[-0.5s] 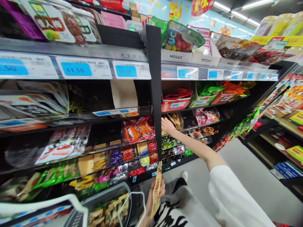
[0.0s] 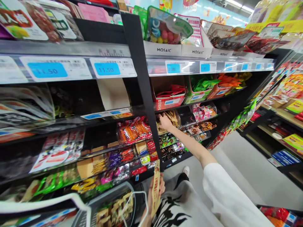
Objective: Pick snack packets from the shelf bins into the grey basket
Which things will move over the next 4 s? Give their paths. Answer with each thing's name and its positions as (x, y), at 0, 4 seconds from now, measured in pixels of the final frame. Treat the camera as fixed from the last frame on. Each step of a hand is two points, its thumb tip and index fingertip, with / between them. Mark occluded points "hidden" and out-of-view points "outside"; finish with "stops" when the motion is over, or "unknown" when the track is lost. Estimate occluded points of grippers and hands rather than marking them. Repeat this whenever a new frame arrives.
tan snack packet: (156, 187) (159, 178)
left hand: (155, 178)/(162, 176) (160, 171)/(165, 171)

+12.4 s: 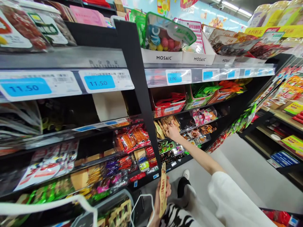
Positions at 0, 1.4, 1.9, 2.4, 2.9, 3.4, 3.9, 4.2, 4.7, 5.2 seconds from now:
tan snack packet: (163, 189) (167, 185) (168, 183) (171, 166) (180, 136) (174, 124) (170, 125) (170, 124) hidden hidden
left hand: (162, 179)/(167, 179) (167, 176)/(172, 177) (168, 174)/(173, 176) (166, 157)/(169, 159) (175, 135)/(175, 133) (170, 126)/(163, 122) (166, 125)/(162, 122) (170, 126)/(165, 121) (166, 130)/(160, 122) (168, 124)/(164, 120)
right hand: (167, 130)/(167, 128) (166, 128)/(165, 123) (165, 124)/(170, 118) (176, 130)/(175, 128) (184, 133)/(183, 135) (176, 118)/(177, 118) (174, 119)/(175, 120) (174, 118)/(174, 118) (175, 120)/(177, 116) (177, 127)/(177, 122)

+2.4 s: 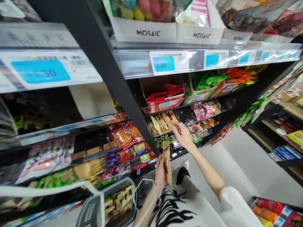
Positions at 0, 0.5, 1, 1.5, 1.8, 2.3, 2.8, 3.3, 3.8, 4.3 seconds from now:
tan snack packet: (168, 164) (179, 133) (173, 120) (169, 120) (169, 119) hidden hidden hidden hidden hidden
left hand: (163, 155)/(166, 156) (173, 132)/(173, 130) (168, 121)/(161, 116) (164, 120)/(161, 116) (168, 121)/(163, 115) (164, 126)/(157, 117) (166, 119)/(162, 114) (170, 131)/(166, 122) (165, 196)/(164, 194) (145, 189)/(143, 188)
right hand: (173, 127)/(172, 125) (182, 131)/(181, 132) (175, 113)/(176, 113) (173, 113)/(174, 114) (172, 113)/(173, 113) (174, 115)/(176, 111) (175, 123)/(176, 118) (169, 150)/(169, 144) (154, 195)/(152, 192) (141, 180)/(139, 186)

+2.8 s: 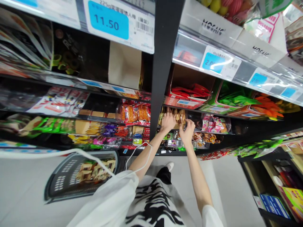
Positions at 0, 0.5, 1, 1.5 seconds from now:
left hand: (175, 116)/(173, 110) (174, 130)/(174, 119) (141, 188)/(141, 185) (126, 171)/(124, 170)
right hand: (182, 124)/(185, 120) (166, 146)/(168, 141) (132, 181)/(132, 178) (126, 162)/(122, 166)

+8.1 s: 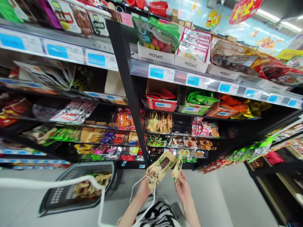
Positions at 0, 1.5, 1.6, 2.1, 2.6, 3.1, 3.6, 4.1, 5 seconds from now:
bunch of tan snack packets with windows: (162, 168) (161, 158) (161, 162) (159, 168) (160, 169) (159, 168) (160, 168) (159, 168) (157, 164)
left hand: (156, 174)/(156, 167) (156, 163)/(156, 161) (156, 166)/(157, 163) (154, 175)/(153, 171) (155, 176)/(153, 171) (155, 175)/(153, 171) (156, 175)/(153, 170) (155, 174)/(153, 169) (152, 171)/(152, 166)
right hand: (178, 175)/(177, 170) (166, 160)/(169, 157) (169, 156)/(170, 154) (188, 133)/(189, 135) (187, 133)/(186, 134) (185, 134)/(186, 135) stops

